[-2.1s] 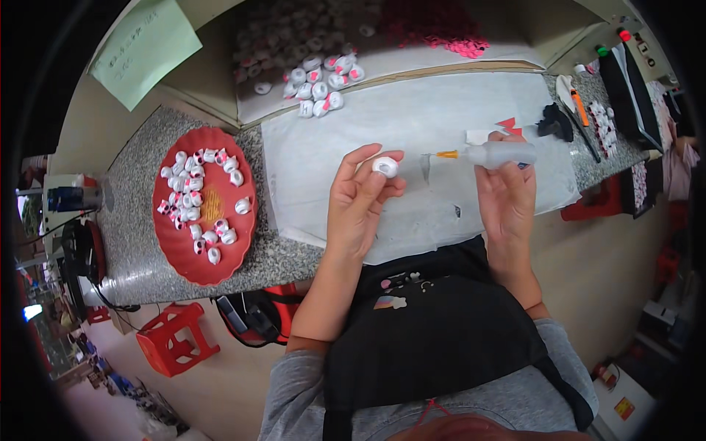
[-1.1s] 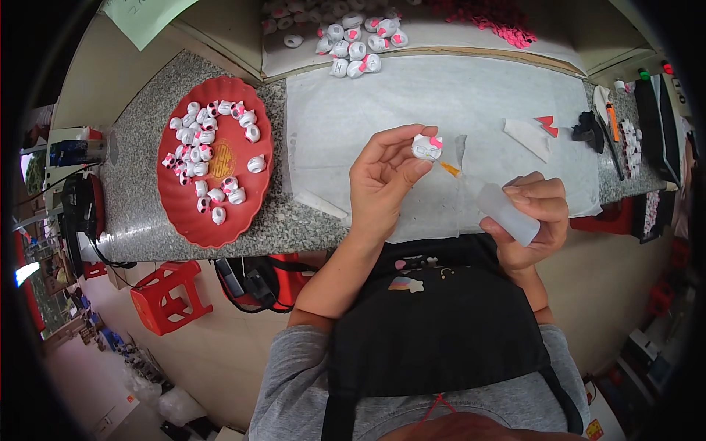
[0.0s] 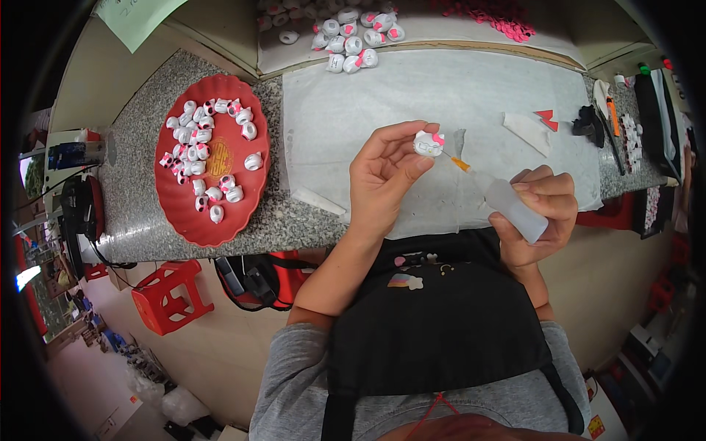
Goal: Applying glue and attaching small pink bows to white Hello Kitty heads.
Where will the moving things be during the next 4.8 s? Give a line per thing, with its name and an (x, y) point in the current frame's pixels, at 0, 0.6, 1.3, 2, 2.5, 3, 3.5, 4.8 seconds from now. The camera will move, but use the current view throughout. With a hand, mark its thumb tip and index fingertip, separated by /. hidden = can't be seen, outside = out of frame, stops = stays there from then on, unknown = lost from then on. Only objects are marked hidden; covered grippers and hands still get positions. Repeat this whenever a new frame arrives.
translucent glue bottle with orange nozzle: (510, 205) (501, 204) (509, 60) (514, 116) (498, 144) (504, 162) (495, 163) (498, 169)
white Hello Kitty head: (428, 143) (432, 146) (408, 136) (412, 133) (437, 148) (434, 146) (434, 149) (454, 166)
tiny pink bow-shaped sunglasses: hidden hidden hidden (476, 104) (455, 142) (445, 163) (434, 158) (454, 175)
left hand: (431, 162)/(421, 124) (437, 165)/(428, 131) (415, 154)/(399, 120) (416, 150)/(402, 117) (437, 165)/(431, 130) (431, 162)/(428, 135) (433, 163)/(428, 134) (449, 177)/(452, 149)
right hand: (482, 217)/(526, 198) (474, 215)/(517, 195) (493, 67)/(494, 51) (483, 107)/(476, 101) (460, 145)/(462, 138) (461, 165)/(465, 157) (454, 170)/(461, 139) (461, 175)/(459, 150)

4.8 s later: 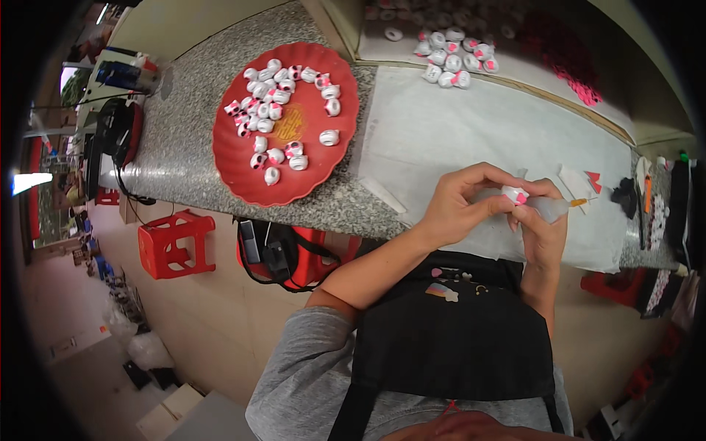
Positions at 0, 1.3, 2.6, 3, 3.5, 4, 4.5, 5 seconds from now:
translucent glue bottle with orange nozzle: (548, 208) (577, 218) (547, 235) (550, 236) (549, 237) (551, 239) (544, 238) (571, 198)
white Hello Kitty head: hidden (485, 155) (492, 166) (492, 167) (495, 170) (495, 170) (494, 174) (483, 157)
left hand: (508, 205)/(516, 181) (502, 165)/(503, 146) (490, 183)/(487, 148) (490, 184)/(487, 149) (492, 187)/(490, 151) (493, 187)/(491, 152) (493, 189)/(495, 158) (485, 177)/(480, 144)
right hand: (517, 205)/(520, 184) (570, 228)/(577, 204) (525, 241)/(562, 232) (524, 240)/(565, 233) (526, 241)/(563, 234) (526, 243)/(565, 237) (516, 243)/(557, 233) (556, 206)/(582, 193)

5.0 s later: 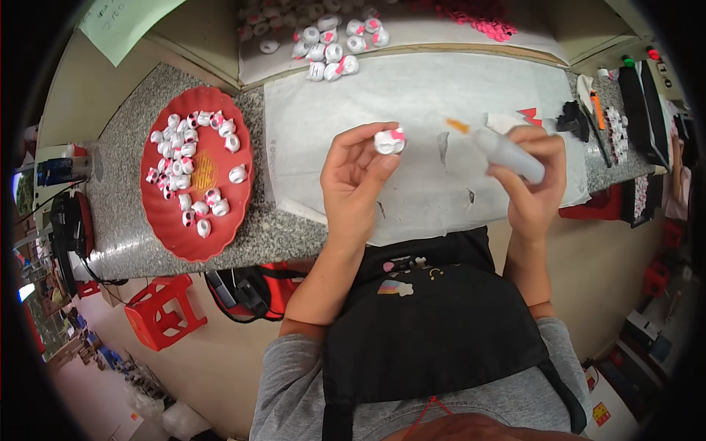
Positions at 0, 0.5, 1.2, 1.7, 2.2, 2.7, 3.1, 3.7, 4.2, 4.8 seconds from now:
translucent glue bottle with orange nozzle: (505, 152) (427, 11) (507, 128) (475, 159) (465, 162) (468, 169) (473, 171) (469, 169) (465, 160) (503, 158)
white Hello Kitty head: (389, 141) (381, 134) (389, 143) (411, 149) (407, 153) (423, 171) (427, 169) (423, 165) (381, 155) hidden
tiny pink bow-shaped sunglasses: hidden hidden (455, 119) (417, 163) (408, 163) (421, 180) (425, 179) (421, 175) hidden hidden
left hand: (398, 162)/(382, 128) (385, 153)/(367, 123) (395, 161)/(377, 128) (406, 164)/(404, 137) (409, 171)/(402, 139) (416, 187)/(414, 159) (418, 185)/(419, 158) (416, 181)/(414, 152) (371, 168)/(361, 146) outside
right hand: (490, 166)/(516, 142) (427, 20)/(430, 11) (469, 125)/(470, 117) (431, 168)/(436, 157) (427, 171)/(435, 146) (430, 182)/(424, 153) (431, 182)/(429, 154) (431, 180)/(423, 152) (428, 171)/(419, 129) (467, 161)/(463, 136)

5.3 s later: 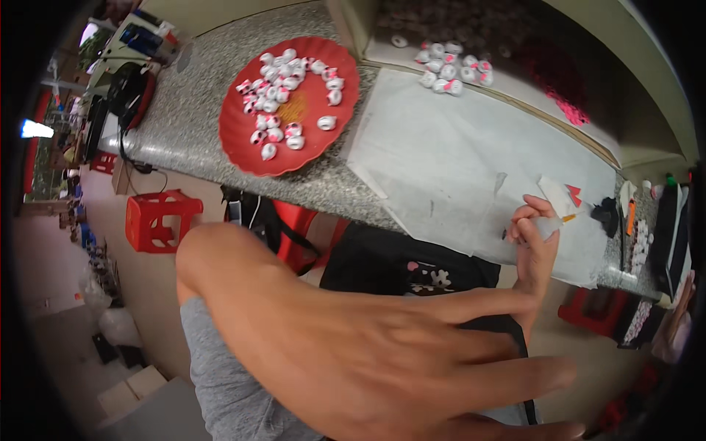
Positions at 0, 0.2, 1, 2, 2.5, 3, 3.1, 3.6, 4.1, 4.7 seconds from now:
translucent glue bottle with orange nozzle: (543, 227) (530, 223) (523, 222) (552, 196) (524, 217) (524, 219) (526, 219) (526, 221) (525, 223) (517, 220)
white Hello Kitty head: hidden hidden (423, 67) (470, 148) (470, 151) (470, 154) (470, 154) (475, 159) stops
left hand: (391, 438)/(459, 419) (436, 437)/(500, 409) (419, 91)/(428, 78) (469, 164)/(467, 133) unknown
right hand: (520, 218)/(524, 196) (506, 218)/(509, 198) (522, 233)/(530, 204) (552, 202)/(566, 194) (499, 225)/(537, 217) stops

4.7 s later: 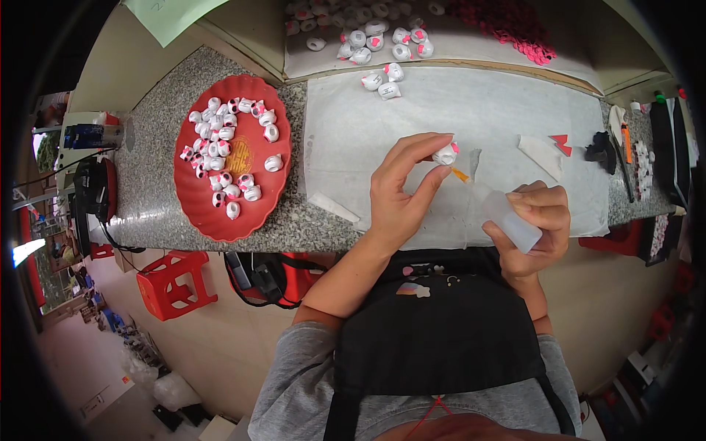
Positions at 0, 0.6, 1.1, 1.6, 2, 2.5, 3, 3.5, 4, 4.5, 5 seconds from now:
translucent glue bottle with orange nozzle: (506, 217) (535, 126) (499, 54) (534, 109) (493, 115) (514, 165) (509, 175) (508, 174) (502, 180) (506, 182) (500, 182)
white Hello Kitty head: (446, 153) (418, 138) (407, 133) (423, 137) (388, 125) (422, 138) (446, 152) (454, 160) (460, 171) (463, 167) (454, 173)
tiny pink bow-shaped sunglasses: hidden hidden hidden (482, 107) (474, 109) (470, 157) (455, 173) (455, 169) (458, 181) (461, 177) hidden
left hand: (445, 170)/(445, 140) (422, 155)/(407, 120) (418, 151)/(403, 117) (426, 153)/(411, 116) (397, 140)/(376, 109) (426, 155)/(413, 121) (441, 167)/(443, 138) (450, 175)/(451, 147) (451, 184)/(453, 156) (455, 180)/(459, 153) (454, 186)/(455, 160)
right hand: (477, 224)/(521, 209) (524, 134)/(534, 116) (495, 59)/(497, 46) (507, 100)/(508, 92) (484, 116)/(489, 108) (479, 162)/(476, 151) (470, 176)/(474, 169) (468, 169)/(474, 164) (461, 185)/(462, 156) (468, 181)/(467, 156) (464, 186)/(464, 161)

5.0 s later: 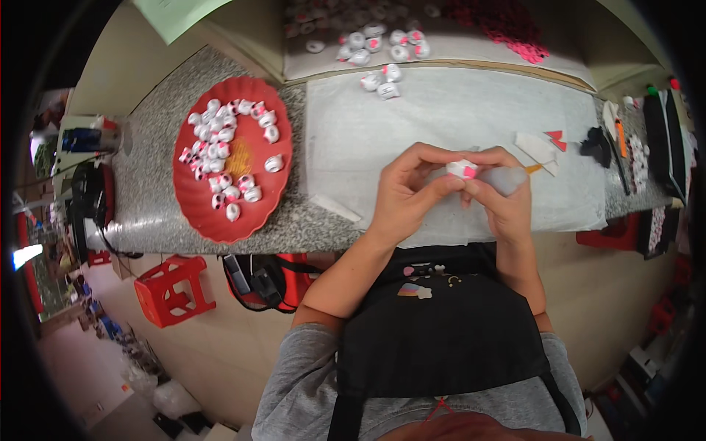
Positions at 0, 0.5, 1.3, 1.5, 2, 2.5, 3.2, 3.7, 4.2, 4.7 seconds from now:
translucent glue bottle with orange nozzle: (504, 179) (507, 178) (541, 168) (559, 170) (537, 203) (520, 215) (520, 218) (518, 218) stops
white Hello Kitty head: (461, 169) (280, 141) (244, 121) stops
white Hello Kitty head: (387, 90) (387, 90) (445, 143) (447, 149) (444, 156) (449, 155) (449, 157) (453, 159) stops
left hand: (460, 182)/(461, 157) (301, 146)/(290, 123) (434, 135)/(440, 122) (434, 141)/(444, 134) (448, 169)/(446, 141) (451, 173)/(444, 135) (452, 174)/(445, 137) (455, 177)/(451, 140) (457, 180)/(452, 141) (456, 179)/(456, 147)
right hand: (470, 182)/(469, 158) (471, 180)/(476, 130) (539, 180)/(540, 154) (559, 181)/(569, 161) (522, 212)/(554, 197) (490, 228)/(535, 209) (492, 227)/(536, 211) (488, 229)/(534, 214) (489, 227)/(534, 211) (483, 227)/(527, 213)

